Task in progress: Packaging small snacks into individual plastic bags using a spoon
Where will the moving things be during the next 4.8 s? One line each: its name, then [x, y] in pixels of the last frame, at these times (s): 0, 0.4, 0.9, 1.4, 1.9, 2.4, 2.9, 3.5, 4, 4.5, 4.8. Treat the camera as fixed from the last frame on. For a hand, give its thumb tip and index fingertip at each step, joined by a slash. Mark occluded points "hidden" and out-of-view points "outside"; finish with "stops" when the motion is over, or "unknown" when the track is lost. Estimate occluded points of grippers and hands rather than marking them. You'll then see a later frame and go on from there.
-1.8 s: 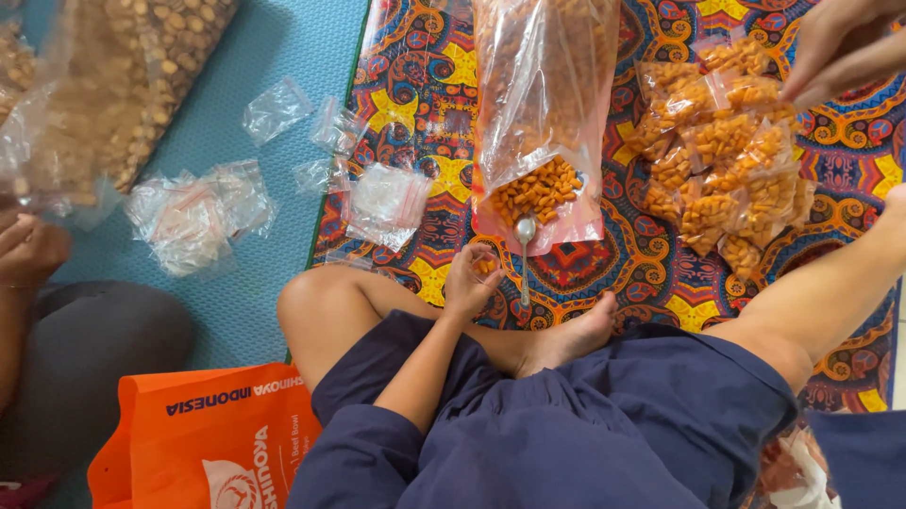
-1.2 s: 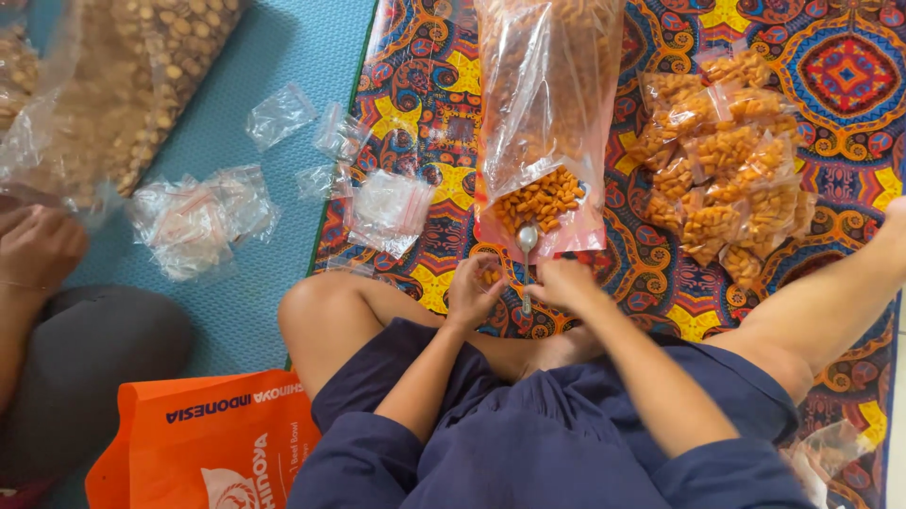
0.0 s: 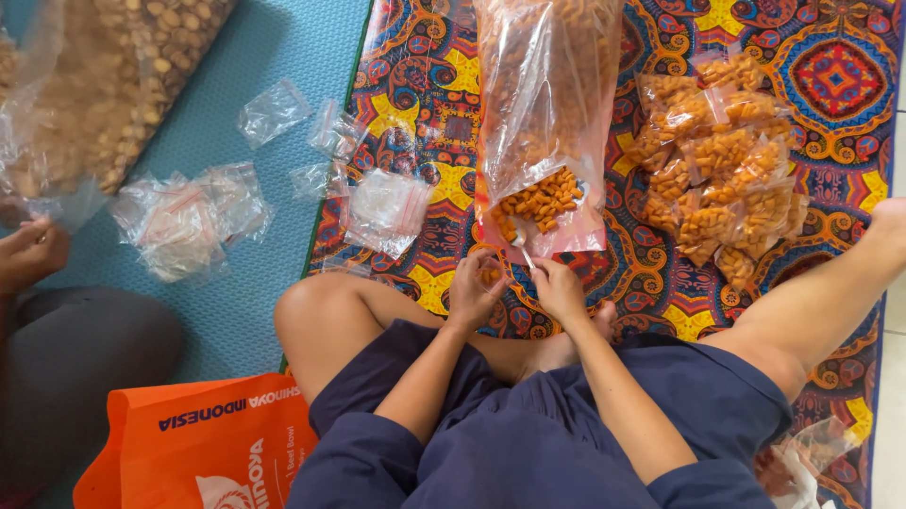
metal spoon: [524, 252] [538, 250] [535, 266] [530, 238] [523, 241] [530, 262] [530, 223] [523, 223] [532, 249] [524, 274] [536, 251]
right hand: [533, 268]/[530, 262] [560, 271]/[551, 262] [563, 292]/[546, 273] [541, 257]/[532, 243] [545, 260]/[534, 248] [562, 287]/[539, 267] [535, 243]/[530, 215] [537, 256]/[527, 227] [550, 275]/[542, 254] [556, 301]/[535, 278] [546, 273]/[541, 252]

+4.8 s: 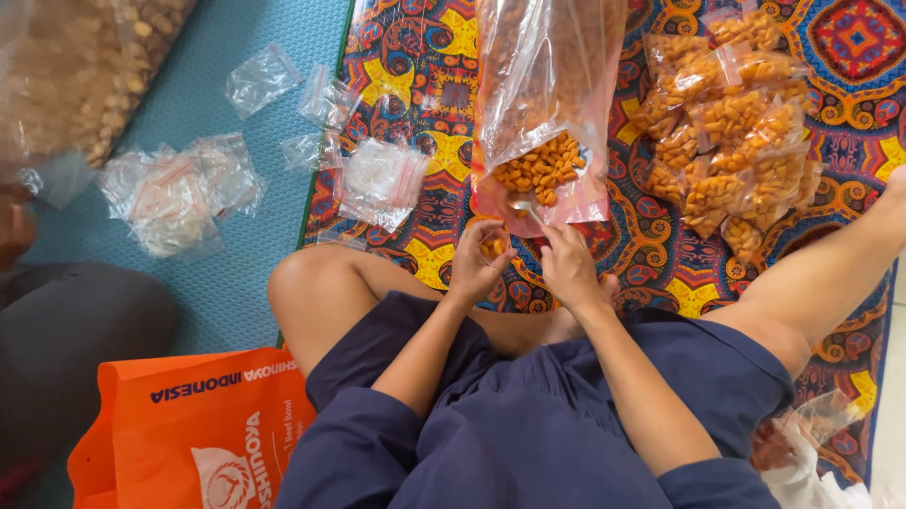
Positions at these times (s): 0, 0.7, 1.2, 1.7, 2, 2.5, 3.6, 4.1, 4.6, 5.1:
metal spoon: [537, 221] [554, 259] stops
small zip bag of orange snacks: [493, 246] [552, 229] [561, 201] [559, 211] [560, 216] [560, 209] [548, 189] [551, 184] [553, 188] [552, 180]
left hand: [518, 252]/[502, 224] [561, 234]/[556, 205] [568, 191]/[570, 178] [566, 208]/[566, 191] [567, 219]/[558, 211] [573, 210]/[564, 203] [544, 177]/[550, 178] [547, 173]/[552, 174] [552, 175]/[556, 177] [549, 166]/[552, 171]
right hand: [547, 246]/[542, 223] [535, 256]/[548, 223] [547, 217]/[556, 175] [547, 216]/[553, 199] [549, 230]/[555, 201] [569, 210]/[573, 201] unknown

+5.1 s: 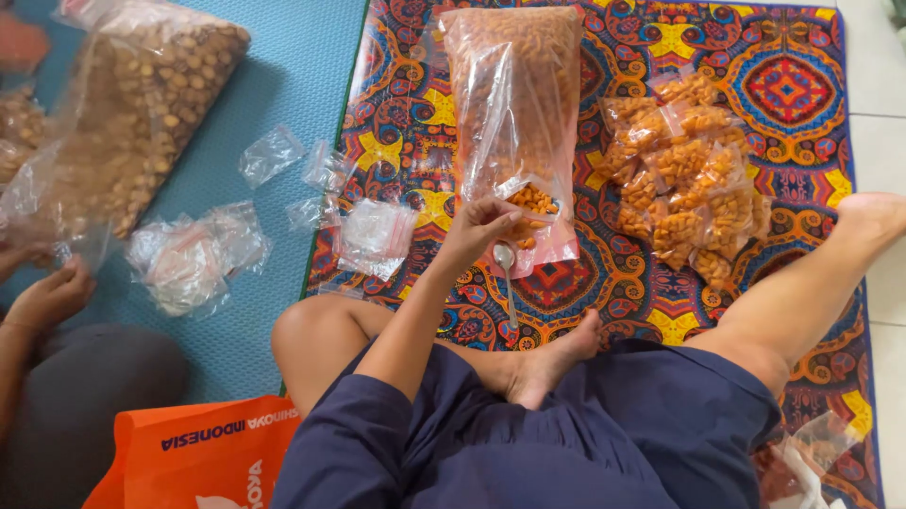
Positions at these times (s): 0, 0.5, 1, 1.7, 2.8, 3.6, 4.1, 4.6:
small zip bag of orange snacks: [524, 226] [523, 226] [524, 246] [523, 239] [528, 240] [529, 242] [526, 247] [529, 258]
left hand: [519, 214]/[523, 218] [523, 217]/[525, 213] [527, 227]/[527, 221] [533, 233]/[532, 225] [539, 240]/[536, 232] [528, 240]/[520, 237] [528, 248]/[519, 243] [523, 259]/[501, 249]
right hand: outside/[865, 160] [745, 201]/[750, 185] [530, 261]/[544, 219] [544, 230]/[544, 224] [538, 232]/[541, 238] [530, 245]/[532, 238] [527, 249]/[533, 248] [529, 256]/[537, 256]

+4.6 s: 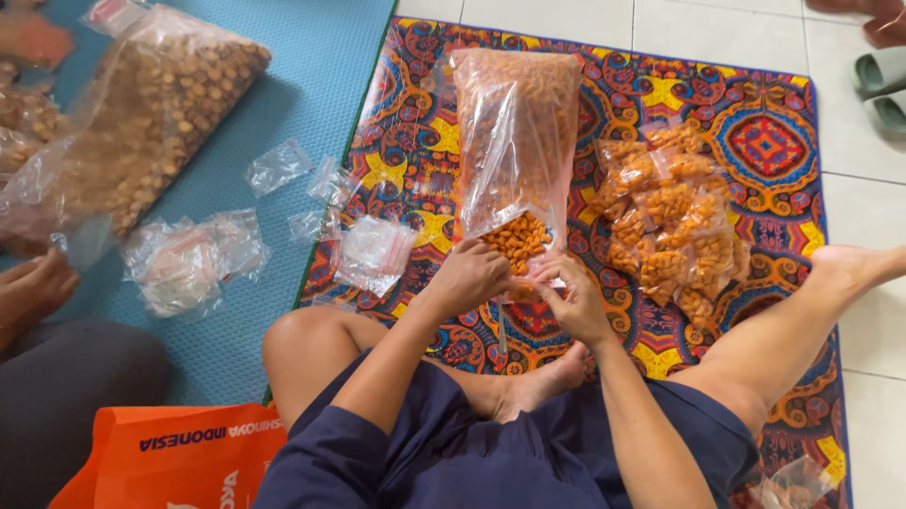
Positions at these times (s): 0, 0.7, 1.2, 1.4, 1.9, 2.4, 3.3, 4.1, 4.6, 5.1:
small zip bag of orange snacks: [527, 286] [582, 287] [675, 234] stops
small empty clear zip bag: hidden hidden hidden hidden hidden [380, 248] [366, 234] [378, 246] [379, 242] [360, 229]
left hand: [520, 286]/[500, 275] [506, 353]/[499, 343] [496, 441]/[503, 444] [491, 366]/[503, 352] [401, 257]/[386, 247] [383, 246]/[378, 247] [345, 235]/[329, 231] [370, 254]/[383, 252] [391, 255]/[370, 237] [370, 221]/[362, 210]
right hand: [527, 284]/[535, 284] [608, 281]/[602, 271] [728, 230]/[721, 249] [662, 275]/[673, 272] [547, 337]/[572, 318] [546, 335]/[564, 319] stops

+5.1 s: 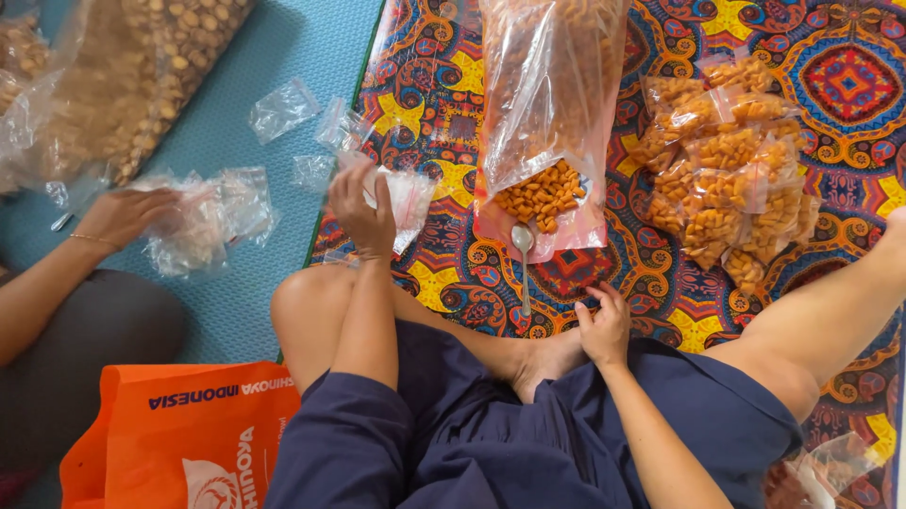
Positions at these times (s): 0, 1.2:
small empty clear zip bag: [369, 184] [531, 294]
left hand: [381, 175]/[372, 162] [529, 301]/[523, 261]
right hand: [577, 303]/[588, 286] [524, 305]/[537, 286]

